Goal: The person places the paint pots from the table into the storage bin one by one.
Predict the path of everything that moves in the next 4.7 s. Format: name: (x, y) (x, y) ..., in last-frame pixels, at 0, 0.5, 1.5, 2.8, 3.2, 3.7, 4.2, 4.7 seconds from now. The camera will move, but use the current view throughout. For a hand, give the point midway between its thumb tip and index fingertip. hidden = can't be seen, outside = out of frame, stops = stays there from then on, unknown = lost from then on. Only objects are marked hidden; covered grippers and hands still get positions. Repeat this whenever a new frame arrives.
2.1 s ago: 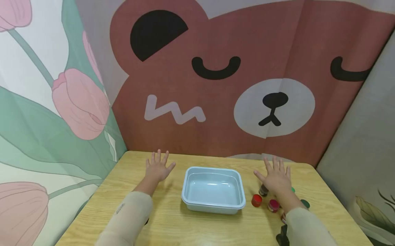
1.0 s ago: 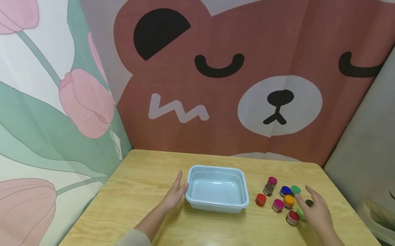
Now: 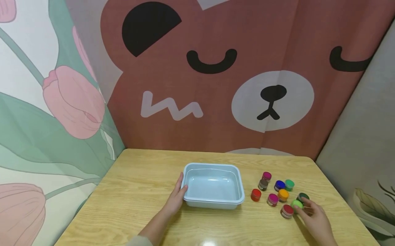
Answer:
paint pot with lime green lid: (297, 206) (297, 206) (294, 192) (236, 174) (218, 173) (204, 174) (198, 177) (197, 179)
right hand: (300, 201) (297, 202) (296, 190) (235, 171) (217, 171) (202, 174) (196, 177) (196, 180)

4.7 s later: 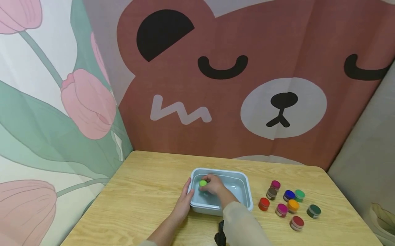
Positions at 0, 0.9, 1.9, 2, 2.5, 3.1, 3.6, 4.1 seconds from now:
right hand: (202, 185) (203, 186) (220, 180) (224, 180) (245, 179) (267, 190) (283, 198) (294, 209)

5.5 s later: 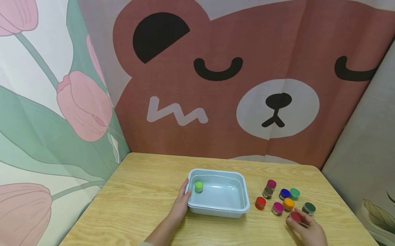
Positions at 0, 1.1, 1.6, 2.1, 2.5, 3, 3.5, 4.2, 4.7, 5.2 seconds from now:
paint pot with dark red lid: (295, 218) (269, 189) (249, 181) (232, 179) (220, 177) (212, 178) (210, 182) (208, 185) stops
right hand: (293, 212) (268, 186) (247, 179) (230, 177) (219, 177) (211, 178) (208, 182) (207, 187) (206, 187) (209, 183)

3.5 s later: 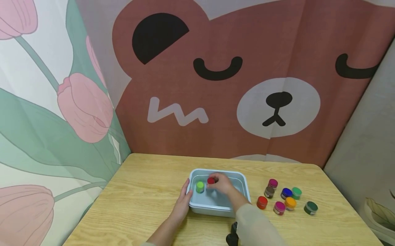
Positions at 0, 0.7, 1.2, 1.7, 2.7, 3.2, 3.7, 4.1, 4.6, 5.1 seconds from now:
right hand: (209, 182) (208, 187) (207, 187) (210, 183) (232, 175) (255, 172) (290, 178) (309, 187) (314, 197) (313, 201)

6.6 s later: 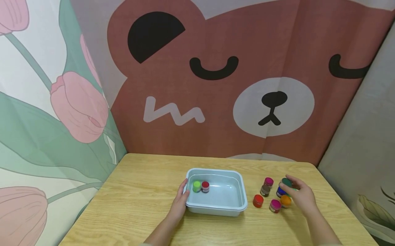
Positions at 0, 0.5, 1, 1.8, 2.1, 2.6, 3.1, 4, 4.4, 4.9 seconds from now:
paint pot with dark green lid: (286, 184) (264, 178) (243, 174) (219, 176) (217, 178) (215, 184) (213, 187) stops
right hand: (286, 179) (262, 174) (241, 172) (218, 175) (214, 178) (212, 184) (212, 187) (216, 180) (225, 177) (247, 177)

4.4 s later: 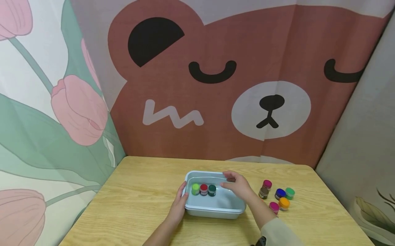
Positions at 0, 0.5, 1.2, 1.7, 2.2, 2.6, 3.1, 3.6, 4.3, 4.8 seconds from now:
paint pot with magenta lid: (274, 208) (274, 208) (274, 208) (274, 208) (274, 208) (274, 208) (274, 207) (269, 199) (244, 183) (229, 179)
right hand: (224, 179) (245, 179) (269, 195) (274, 202) (274, 204) (274, 205) (274, 204) (269, 195) (244, 181) (229, 177)

